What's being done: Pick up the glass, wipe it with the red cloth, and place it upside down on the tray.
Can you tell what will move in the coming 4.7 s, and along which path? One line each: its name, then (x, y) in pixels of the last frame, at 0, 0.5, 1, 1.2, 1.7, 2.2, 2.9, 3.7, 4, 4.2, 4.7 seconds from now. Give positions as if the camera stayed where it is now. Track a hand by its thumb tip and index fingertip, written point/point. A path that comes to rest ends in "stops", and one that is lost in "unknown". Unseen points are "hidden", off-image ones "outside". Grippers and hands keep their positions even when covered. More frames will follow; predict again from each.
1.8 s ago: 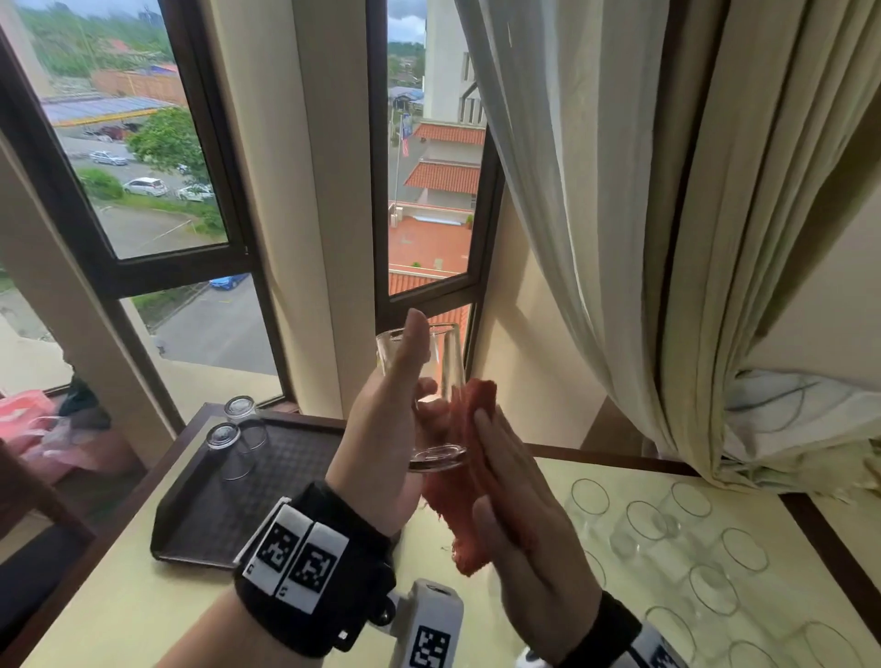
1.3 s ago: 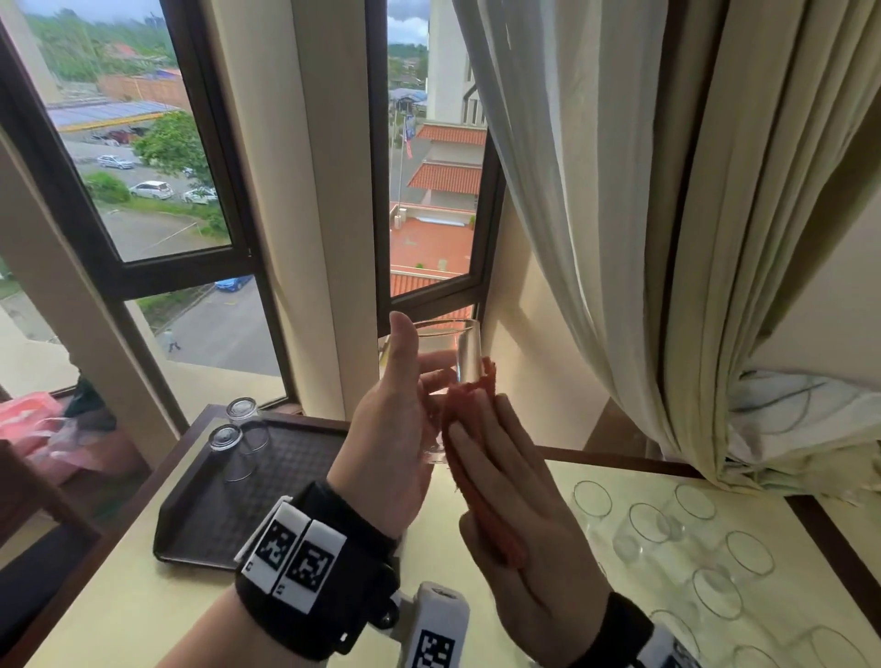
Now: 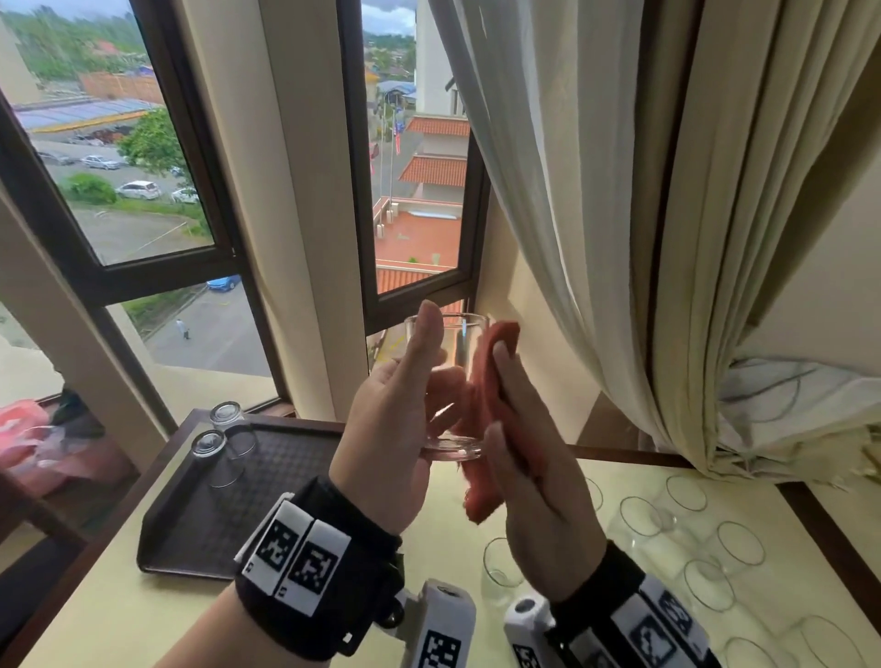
red cloth: (489, 413) (480, 434) (477, 448) (498, 403) (518, 420) (496, 441) (501, 406) (475, 426) (492, 417) (481, 426) (510, 388)
clear drinking glass: (449, 386) (442, 390) (437, 391) (455, 396) (475, 409) (462, 399) (459, 392) (452, 380) (456, 396) (446, 386) (463, 394)
left hand: (436, 315)/(463, 353) (397, 325)/(468, 363) (390, 324)/(460, 362) (422, 313)/(475, 355) (442, 336)/(488, 384) (413, 327)/(478, 377) (453, 328)/(473, 379) (414, 327)/(483, 362) (411, 328)/(476, 372) (411, 317)/(486, 358) (425, 325)/(495, 361)
right hand: (495, 425)/(507, 346) (489, 453)/(496, 371) (481, 481)/(474, 402) (496, 408)/(497, 331) (521, 433)/(530, 352) (509, 438)/(516, 361) (509, 402)/(511, 326) (450, 464)/(447, 381) (498, 412)/(506, 335) (465, 446)/(467, 361) (492, 409)/(497, 329)

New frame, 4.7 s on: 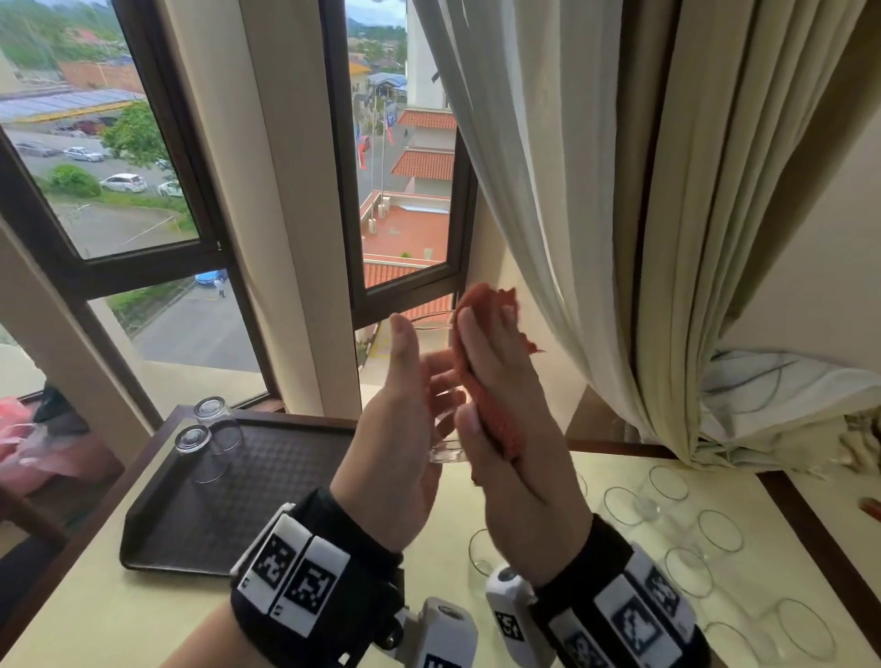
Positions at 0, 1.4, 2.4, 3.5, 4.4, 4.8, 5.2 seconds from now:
red cloth: (485, 379) (450, 475) (535, 407) (520, 428) (497, 431) (513, 406) (472, 385)
clear drinking glass: (440, 386) (432, 371) (482, 444) (478, 399) (461, 385) (456, 427) (408, 389)
left hand: (401, 316)/(474, 352) (460, 341)/(486, 350) (508, 481)/(463, 385) (490, 426)/(427, 347) (475, 409)/(422, 362) (492, 433)/(471, 435) (401, 352)/(453, 382)
right hand: (467, 400)/(472, 320) (472, 478)/(478, 397) (573, 382)/(531, 347) (574, 377)/(520, 348) (536, 383)/(513, 361) (499, 391)/(496, 361) (458, 421)/(470, 384)

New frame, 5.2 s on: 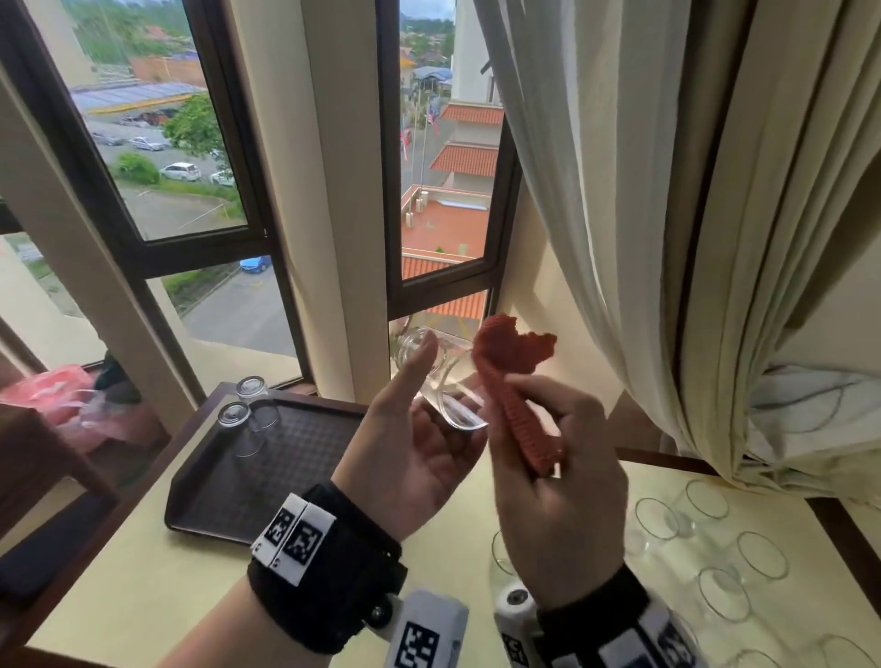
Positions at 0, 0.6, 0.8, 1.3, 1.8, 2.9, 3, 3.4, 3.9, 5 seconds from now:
red cloth: (512, 379) (468, 369) (461, 376) (453, 375) (450, 387) (498, 445) (477, 464) (446, 439) (443, 418) (425, 445)
clear drinking glass: (446, 379) (473, 369) (462, 366) (451, 368) (437, 387) (430, 417) (431, 412) (447, 416) (441, 410) (418, 439)
left hand: (442, 341)/(490, 375) (486, 383)/(479, 405) (465, 363)/(487, 391) (455, 375)/(464, 396) (452, 393)/(453, 417) (410, 363)/(453, 386) (408, 366)/(453, 384) (411, 384)/(454, 377) (422, 373)/(438, 371) (387, 422)/(384, 392)
right hand: (496, 414)/(511, 377) (438, 460)/(421, 404) (433, 464)/(419, 382) (426, 457)/(404, 380) (444, 471)/(414, 385) (470, 500)/(439, 443) (483, 527)/(447, 443) (425, 491)/(402, 441) (476, 501)/(442, 466) (432, 460)/(404, 424)

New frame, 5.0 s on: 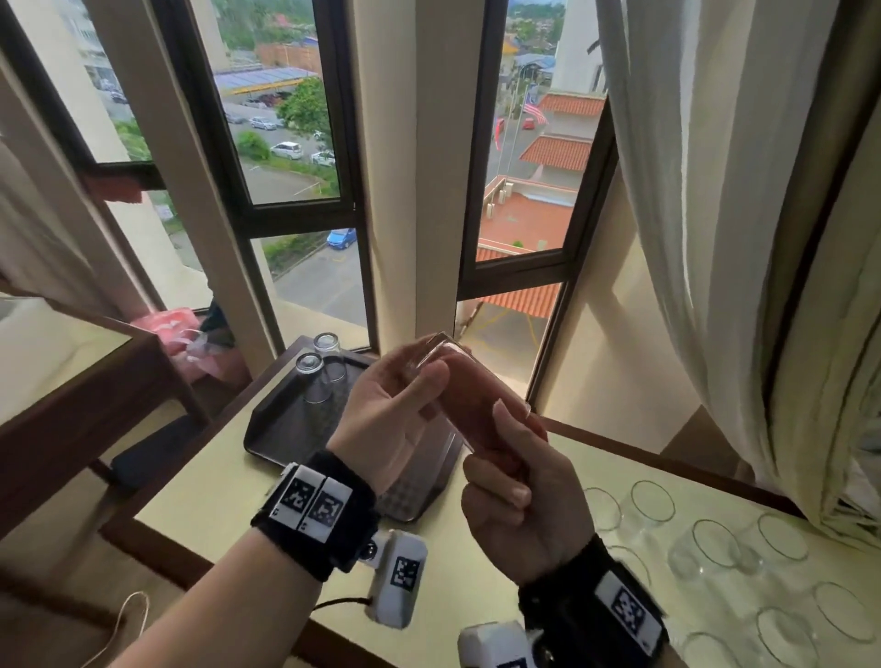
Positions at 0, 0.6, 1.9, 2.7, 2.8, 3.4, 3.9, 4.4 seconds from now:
red cloth: (479, 399) (415, 431) (434, 482) (676, 552) (693, 568) (699, 422) (562, 375) (558, 371)
clear drinking glass: (472, 395) (294, 392) stops
clear drinking glass: (541, 557) (541, 557) (541, 557) (541, 557) (548, 544) (607, 409) (522, 350) (492, 312)
left hand: (446, 371)/(446, 352) (313, 393)/(296, 365) (311, 396)/(288, 374) (535, 566)/(559, 506) (547, 569)/(561, 514) (589, 396)/(572, 373) (506, 302)/(562, 322) (468, 262)/(544, 286)
right hand: (484, 412)/(461, 379) (405, 446)/(407, 444) (429, 488)/(424, 493) (662, 548)/(670, 556) (679, 563)/(686, 575) (688, 413)/(686, 412) (559, 414)/(559, 340) (531, 405)/(542, 331)

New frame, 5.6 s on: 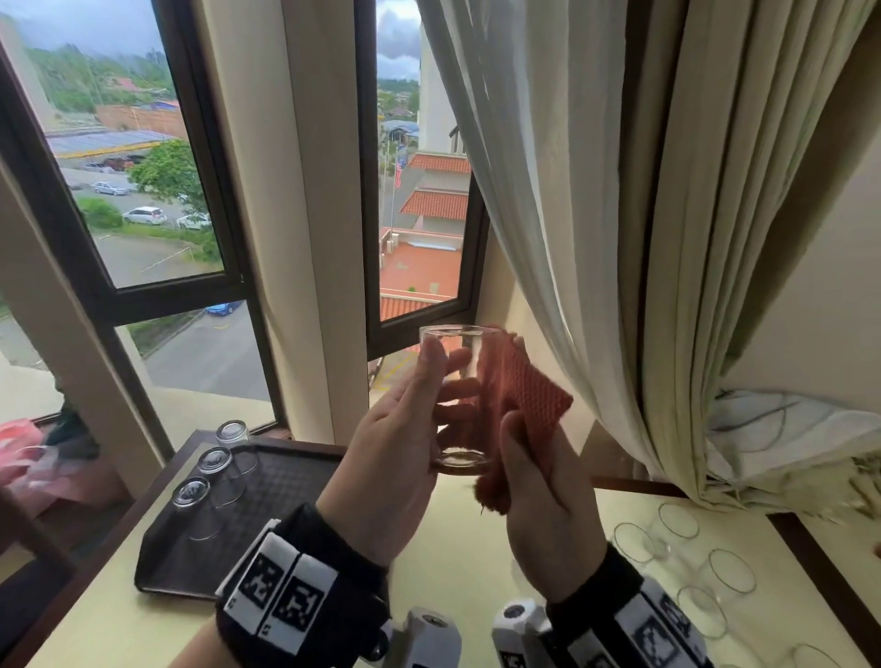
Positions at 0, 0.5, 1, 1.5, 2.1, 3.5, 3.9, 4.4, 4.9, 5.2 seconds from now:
red cloth: (516, 406) (489, 400) (469, 428) (463, 439) (461, 429) (430, 428) (479, 391) (483, 402) (489, 409) (453, 456)
clear drinking glass: (461, 398) (435, 380) (420, 376) (425, 373) (417, 376) (424, 374) (428, 394) (424, 386) (436, 387) (419, 376)
left hand: (429, 339)/(474, 361) (404, 331)/(455, 346) (429, 322)/(439, 347) (390, 325)/(452, 353) (380, 321)/(459, 353) (386, 331)/(436, 348) (391, 328)/(445, 350) (419, 330)/(461, 367) (399, 330)/(477, 372) (386, 313)/(449, 346)
right hand: (496, 426)/(485, 381) (476, 403)/(468, 366) (460, 441)/(451, 380) (455, 470)/(448, 392) (447, 450)/(441, 392) (415, 475)/(414, 380) (461, 429)/(468, 333) (473, 414)/(462, 361) (475, 412)/(462, 373) (429, 474)/(436, 388)

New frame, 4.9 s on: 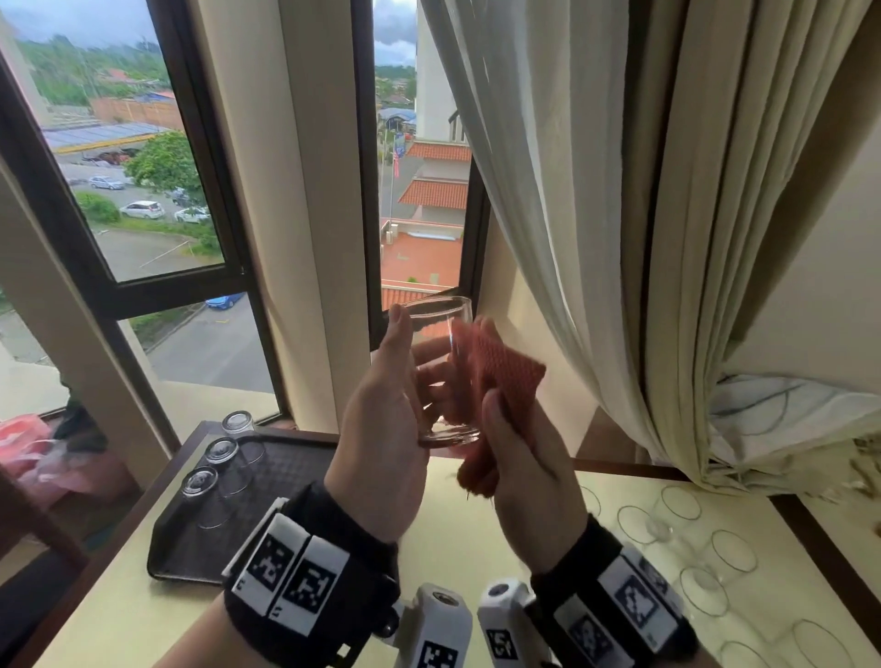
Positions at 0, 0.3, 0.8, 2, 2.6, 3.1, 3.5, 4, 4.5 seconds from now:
red cloth: (496, 393) (461, 438) (450, 428) (451, 430) (453, 460) (491, 392) (490, 377) (479, 395) (471, 418)
clear drinking glass: (443, 370) (426, 360) (428, 362) (429, 355) (409, 355) (434, 369) (440, 388) (431, 384) (432, 361)
left hand: (405, 315)/(484, 355) (392, 298)/(455, 331) (382, 293)/(465, 336) (387, 295)/(449, 329) (416, 294)/(443, 322) (395, 318)/(459, 342) (402, 325)/(463, 353) (394, 322)/(461, 351) (447, 300)/(458, 349)
right hand: (482, 395)/(468, 358) (437, 457)/(443, 372) (443, 470)/(437, 371) (445, 456)/(443, 368) (452, 482)/(445, 389) (470, 412)/(478, 332) (469, 395)/(478, 303) (459, 420)/(472, 324) (449, 444)/(456, 347)

